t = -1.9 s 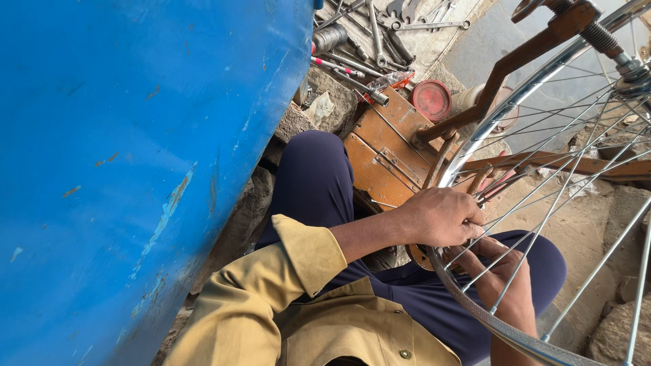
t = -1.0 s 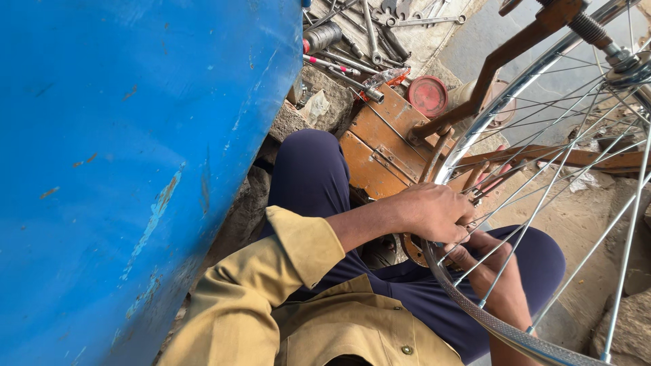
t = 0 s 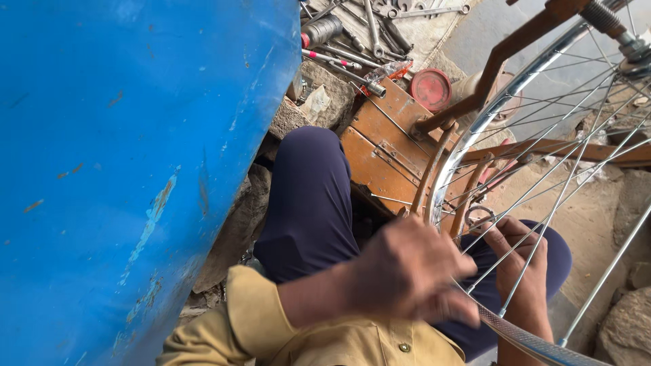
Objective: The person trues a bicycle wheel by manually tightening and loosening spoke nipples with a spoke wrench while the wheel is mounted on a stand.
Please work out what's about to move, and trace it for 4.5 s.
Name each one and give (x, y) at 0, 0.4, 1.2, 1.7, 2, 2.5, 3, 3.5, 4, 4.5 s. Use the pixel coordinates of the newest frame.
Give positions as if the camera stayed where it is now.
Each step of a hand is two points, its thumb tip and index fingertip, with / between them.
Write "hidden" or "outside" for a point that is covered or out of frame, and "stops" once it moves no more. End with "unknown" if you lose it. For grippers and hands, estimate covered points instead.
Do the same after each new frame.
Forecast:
chrome spoked bicycle wheel: (572, 165) (556, 162) (551, 168) (550, 168) (550, 167) (551, 164) (548, 163) (548, 165) stops
ring-shaped metal spoke wrench: (480, 218) (508, 223) (506, 226) (506, 227) (506, 228) (452, 235) (452, 239) (448, 233) (450, 230) (452, 238)
left hand: (471, 322)/(463, 270) (443, 276)/(446, 262) (414, 263)/(400, 247) (413, 259)/(400, 243) (404, 239)/(411, 216) (451, 299)/(450, 277) (441, 286)/(442, 268) (438, 282)/(438, 264) stops
right hand: (486, 228)/(480, 225) (506, 229)/(502, 232) (505, 234)/(508, 241) (507, 234)/(509, 242) (504, 230)/(506, 241) (463, 244)/(456, 239) (446, 245)/(448, 245) (441, 240)/(448, 238) (454, 239)/(448, 218) (460, 247)/(457, 226)

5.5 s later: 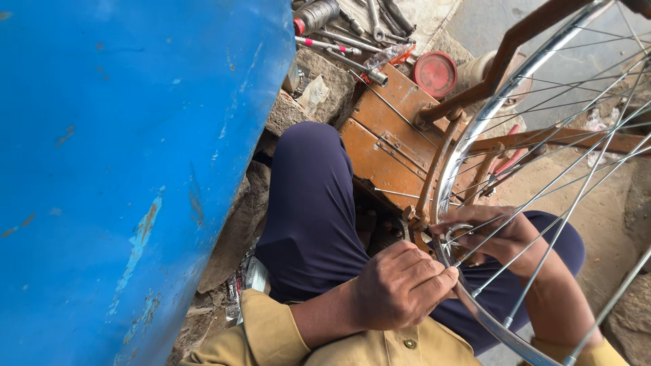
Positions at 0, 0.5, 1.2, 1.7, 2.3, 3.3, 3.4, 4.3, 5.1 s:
chrome spoked bicycle wheel: (576, 165) (576, 164) (580, 166) (583, 164) (585, 165) (582, 167) (581, 167) (584, 165) (590, 170)
ring-shaped metal spoke wrench: (458, 239) (500, 221) (473, 228) (464, 228) (462, 235) (460, 218) (459, 220) (453, 215) (498, 212)
left hand: (457, 290)/(452, 273) (452, 282)/(454, 265) (469, 308)/(470, 286) (465, 300)/(466, 283) (464, 304)/(468, 287) (470, 311)/(469, 287) (471, 308)/(470, 287) (472, 313)/(471, 290) (441, 274)/(444, 255)
right hand: (463, 242)/(446, 220) (510, 219)/(507, 207) (484, 230)/(479, 215) (475, 235)/(469, 212) (466, 242)/(456, 222) (466, 224)/(470, 206) (464, 227)/(471, 208) (446, 223)/(454, 207) (508, 217)/(505, 206)

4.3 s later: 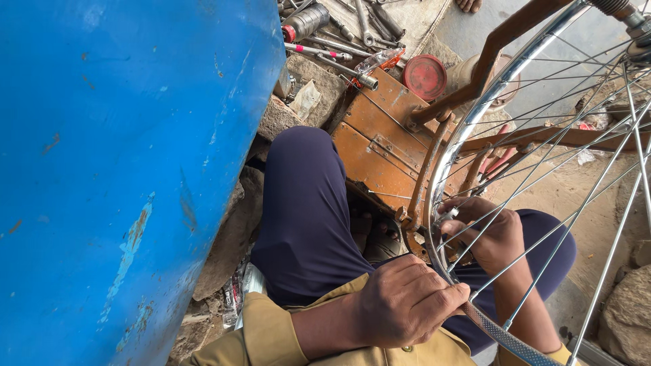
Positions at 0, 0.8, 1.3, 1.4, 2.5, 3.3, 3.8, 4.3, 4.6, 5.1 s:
chrome spoked bicycle wheel: (568, 163) (574, 167) (577, 165) (578, 166) (585, 164) (578, 165) (572, 161) (568, 159) stops
ring-shaped metal spoke wrench: (447, 216) (491, 211) (475, 229) (466, 225) (448, 215) (511, 220) (515, 230) (512, 231) (509, 233) (505, 228)
left hand: (466, 311)/(464, 288) (435, 274)/(437, 255) (463, 309)/(457, 279) (466, 313)/(463, 286) (465, 305)/(461, 284) (441, 273)/(442, 259) (442, 284)/(434, 256) (457, 296)/(445, 265) (481, 325)/(472, 296) (407, 224)/(402, 213)
right hand: (440, 224)/(447, 208) (500, 216)/(497, 206) (480, 226)/(478, 212) (472, 227)/(466, 211) (436, 216)/(454, 229) (511, 216)/(509, 208) (517, 228)/(517, 216) (517, 226)/(516, 218) (517, 231)/(515, 220) (516, 224)/(511, 218)

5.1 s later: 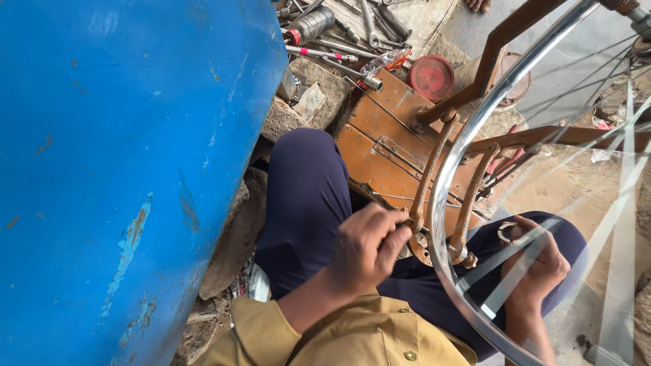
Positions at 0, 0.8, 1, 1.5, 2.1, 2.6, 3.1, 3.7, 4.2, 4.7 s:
ring-shaped metal spoke wrench: (511, 233) (511, 233) (509, 233) (510, 233) (468, 236) (458, 235) (459, 231) (453, 233) (457, 227) (458, 229)
left hand: (407, 229)/(401, 217) (403, 224)/(403, 205) (406, 238)/(411, 229) (459, 320)/(455, 285) (450, 299)/(448, 279) (446, 297)/(447, 279) (444, 296)/(446, 280) (446, 291)/(446, 276) (446, 292)/(447, 277) (441, 288)/(446, 274)
right hand: (522, 229)/(517, 223) (519, 231)/(517, 225) (517, 229)/(516, 224) (516, 229)/(516, 222) (471, 231)/(476, 222) (462, 231)/(462, 224) (474, 232)/(466, 214) (455, 244)/(453, 220) (462, 239)/(457, 213) (469, 239)/(467, 222)

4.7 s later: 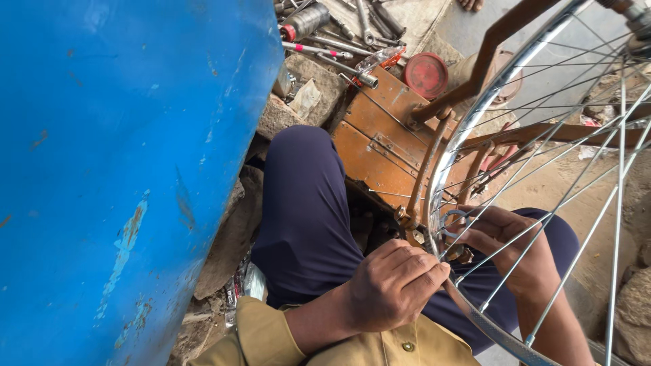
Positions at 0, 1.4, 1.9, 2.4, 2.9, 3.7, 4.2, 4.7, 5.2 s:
chrome spoked bicycle wheel: (569, 163) (566, 158) (564, 165) (574, 164) outside outside outside outside outside
ring-shaped metal spoke wrench: (455, 224) (483, 211) (487, 221) (458, 219) (460, 226) (454, 237) (456, 223) (451, 242) (459, 239)
left hand: (441, 280)/(445, 266) (466, 313)/(463, 288) (438, 273)/(440, 253) (460, 304)/(456, 279) (453, 296)/(457, 277) (436, 282)/(434, 277) (452, 282)/(453, 270) (464, 306)/(457, 296) (444, 293)/(441, 287)
right hand: (465, 233)/(462, 217) (491, 210)/(493, 195) (499, 228)/(495, 208) (471, 225)/(467, 203) (461, 228)/(464, 216) (446, 239)/(455, 238) (443, 226)/(458, 217) (448, 243)/(439, 231) (456, 248)/(454, 229)

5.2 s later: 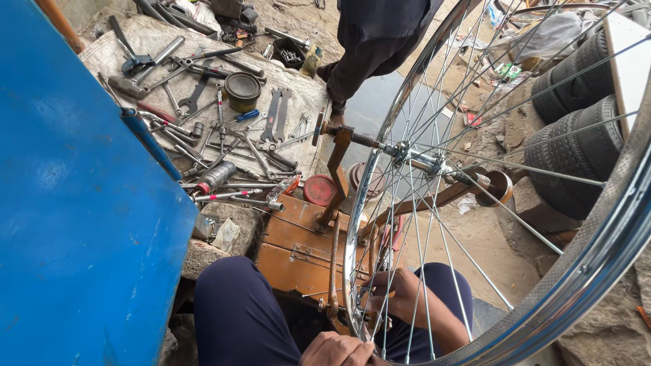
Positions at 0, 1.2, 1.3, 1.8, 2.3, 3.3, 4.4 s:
ring-shaped metal spoke wrench: (367, 295) (363, 293) (361, 296) (369, 288) (428, 277) (565, 256) (447, 260)
left hand: (374, 347)/(368, 343) (373, 347)/(369, 340) (373, 347)/(370, 340) (375, 347)/(370, 342) (377, 338)/(375, 335) (383, 332)/(385, 319) (414, 339)/(396, 337)
right hand: (366, 303)/(362, 288) (361, 302)/(359, 283) (362, 297)/(356, 284) (374, 288)/(372, 274) (428, 273)/(429, 266) (565, 260)/(558, 262) (456, 271)/(451, 261)

